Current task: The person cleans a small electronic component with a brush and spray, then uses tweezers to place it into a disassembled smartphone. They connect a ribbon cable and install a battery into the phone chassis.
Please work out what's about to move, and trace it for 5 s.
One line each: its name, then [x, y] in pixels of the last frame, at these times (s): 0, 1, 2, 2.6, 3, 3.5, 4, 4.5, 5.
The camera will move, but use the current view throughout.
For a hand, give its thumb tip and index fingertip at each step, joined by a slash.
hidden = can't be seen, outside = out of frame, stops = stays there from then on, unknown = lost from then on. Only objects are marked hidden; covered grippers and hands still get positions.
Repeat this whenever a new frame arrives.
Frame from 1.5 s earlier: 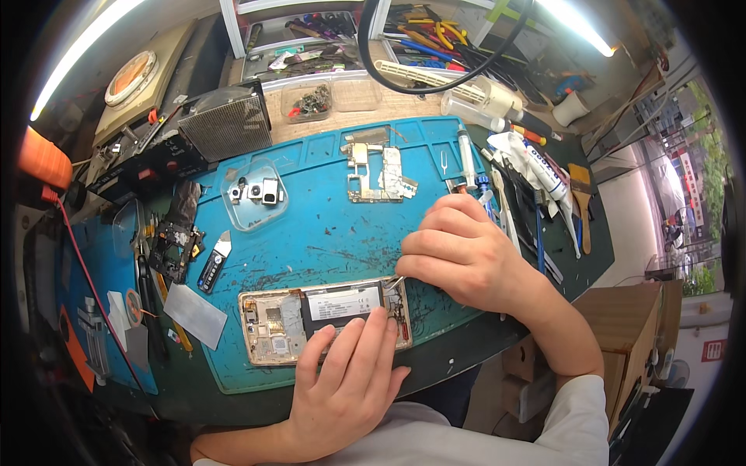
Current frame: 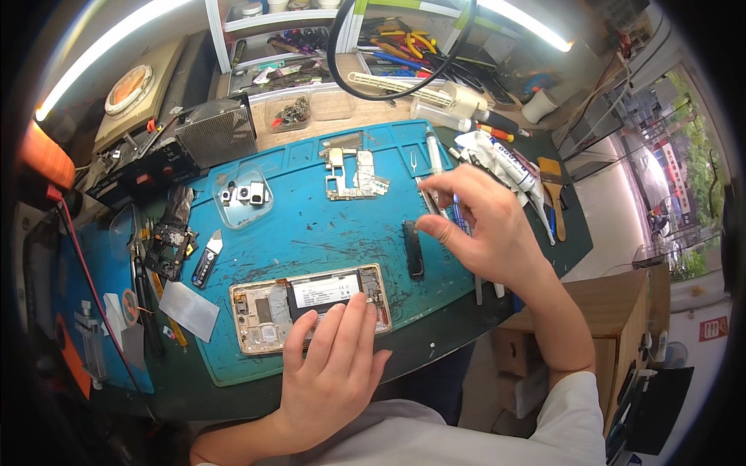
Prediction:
metal tweezers: hidden [411, 258] [393, 255] [371, 252] [369, 248] [362, 241] [367, 245] [361, 252] [374, 250]
black phone speaker module: [413, 249] [377, 294] [369, 295] [367, 296] [364, 296] [358, 296] [359, 298] [357, 297] [367, 295]
left hand: [371, 355]/[365, 314] [366, 351]/[361, 318] [361, 349]/[359, 311] [356, 350]/[364, 317] [354, 349]/[361, 317] [353, 348]/[360, 318] [352, 350]/[360, 320] [350, 350]/[360, 322] [362, 352]/[366, 323]
right hand: [428, 216]/[429, 197] [385, 280]/[386, 264] [371, 282]/[367, 265] [377, 271]/[367, 259] [375, 270]/[366, 259] [362, 268]/[364, 261] [358, 272]/[363, 261] [366, 273]/[363, 259] [383, 276]/[370, 264]

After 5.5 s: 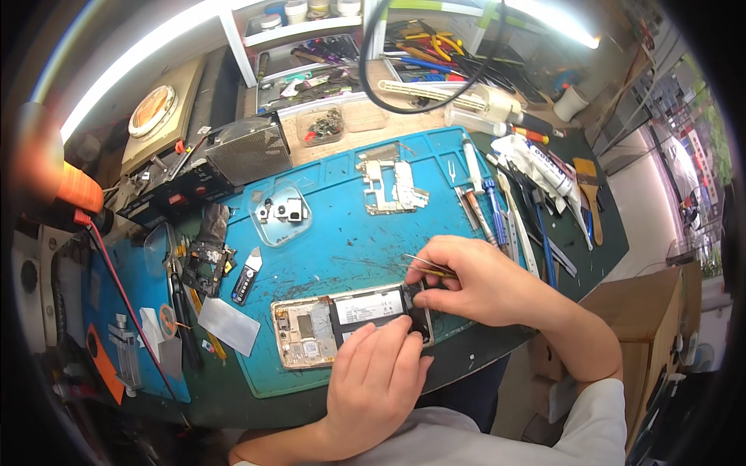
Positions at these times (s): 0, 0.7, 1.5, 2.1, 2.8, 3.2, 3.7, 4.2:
metal tweezers: [431, 268] [449, 278] [436, 274] [447, 276] [442, 286] [441, 287] [445, 281] [448, 276]
left hand: [416, 362]/[416, 329] [438, 362]/[429, 329] [443, 364]/[430, 332] [438, 366]/[423, 334] [436, 367]/[424, 336] [436, 366]/[421, 336] stops
right hand: [424, 302]/[416, 281] [428, 310]/[422, 286] [435, 289]/[432, 274] [426, 295]/[433, 284] [431, 299]/[424, 284] stops

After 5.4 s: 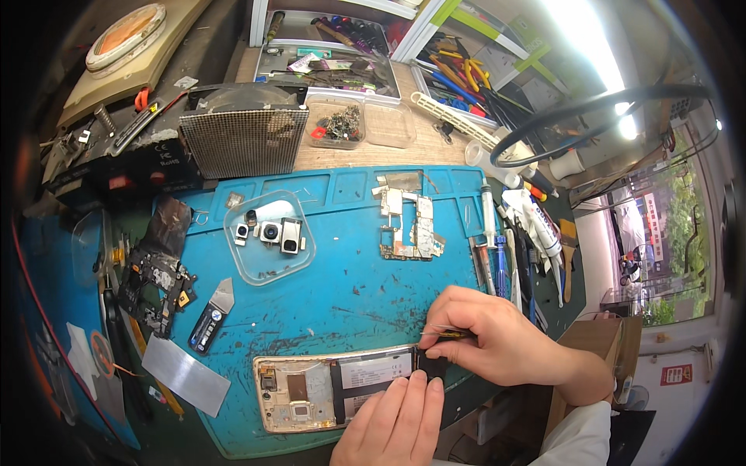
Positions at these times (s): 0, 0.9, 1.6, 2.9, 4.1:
metal tweezers: [449, 333] [445, 336] [439, 342] [429, 341] [425, 348]
left hand: [421, 421]/[432, 385] [417, 414]/[417, 384] [419, 410]/[414, 383] [419, 409]/[415, 385] [424, 412]/[420, 377]
right hand: [433, 354]/[428, 343] [436, 358]/[430, 345] [458, 335]/[451, 327] [446, 339]/[439, 330] [454, 341]/[445, 329]

